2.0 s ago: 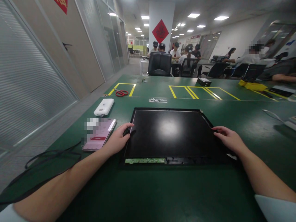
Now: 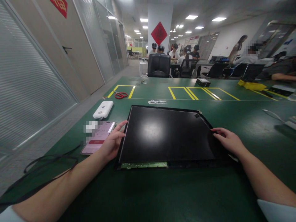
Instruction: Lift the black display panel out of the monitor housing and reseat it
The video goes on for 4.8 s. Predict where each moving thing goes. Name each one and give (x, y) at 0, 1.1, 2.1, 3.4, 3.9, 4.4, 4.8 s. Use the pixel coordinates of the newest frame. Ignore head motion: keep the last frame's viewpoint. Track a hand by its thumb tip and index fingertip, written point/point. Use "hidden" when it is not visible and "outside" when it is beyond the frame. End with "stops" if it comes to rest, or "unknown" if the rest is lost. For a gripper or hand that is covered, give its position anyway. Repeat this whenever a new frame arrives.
black display panel: (167, 132) (168, 133) (169, 131) (236, 118) (243, 121) (236, 120) (236, 119)
left hand: (128, 136)/(128, 121) (131, 134)/(135, 123) (129, 131)/(134, 122) (136, 135)/(140, 129) (137, 136)/(141, 131) (137, 137)/(142, 132) (138, 139)/(143, 134)
right hand: (214, 134)/(211, 132) (214, 134)/(210, 131) (216, 131)/(216, 130) (259, 132)/(267, 132) (264, 132)/(262, 130) (247, 132)/(250, 130) (238, 133)/(244, 133)

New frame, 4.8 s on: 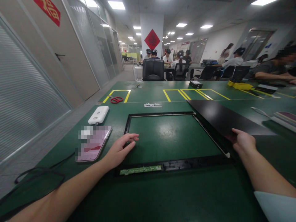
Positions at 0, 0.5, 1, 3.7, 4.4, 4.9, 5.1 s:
black display panel: (227, 117) (222, 116) (199, 118) (166, 133) (163, 136) (164, 133) (165, 133)
left hand: (135, 142)/(139, 137) (135, 143)/(139, 138) (135, 143)/(140, 138) (127, 138)/(122, 130) (120, 140)/(115, 132) (124, 138)/(120, 131) (128, 138)/(125, 133)
right hand: (230, 131)/(235, 130) (228, 129)/(235, 130) (217, 129)/(224, 130) unknown

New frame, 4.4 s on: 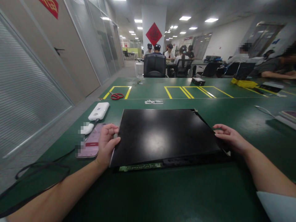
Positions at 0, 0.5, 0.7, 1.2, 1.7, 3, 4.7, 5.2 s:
left hand: (120, 137)/(115, 128) (125, 134)/(120, 128) (128, 135)/(125, 129) (129, 133)/(128, 132) (127, 131)/(131, 131) (135, 140)/(136, 135) (142, 159)/(142, 151) (141, 160)/(143, 152)
right hand: (214, 135)/(214, 128) (214, 134)/(217, 130) (214, 133)/(218, 130) (213, 133)/(217, 130) (214, 134)/(218, 131) (211, 136)/(217, 132) (211, 135)/(217, 132) (211, 133)/(219, 130)

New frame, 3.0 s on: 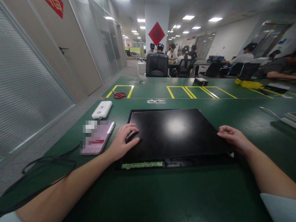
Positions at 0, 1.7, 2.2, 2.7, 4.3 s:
left hand: (138, 138)/(138, 133) (144, 158)/(145, 149) (143, 158)/(145, 151) (144, 160)/(146, 151) (133, 132)/(139, 132)

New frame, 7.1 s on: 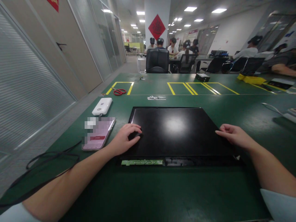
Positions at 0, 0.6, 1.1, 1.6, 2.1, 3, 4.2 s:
left hand: (139, 137)/(141, 135) (139, 136)/(142, 135) (139, 135)/(141, 134) (129, 129)/(130, 122) (131, 129)/(132, 122) (133, 131)/(131, 124) (130, 126)/(125, 119)
right hand: (214, 131)/(226, 134) (213, 132)/(225, 134) (213, 129)/(225, 132) (218, 131)/(218, 126) (216, 129)/(217, 125) unknown

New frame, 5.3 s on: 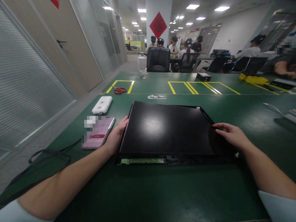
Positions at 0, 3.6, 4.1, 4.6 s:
black display panel: (170, 127) hidden hidden (241, 113)
left hand: (132, 126)/(136, 122) (139, 135)/(143, 129) (139, 165)/(152, 147) (141, 152)/(150, 142)

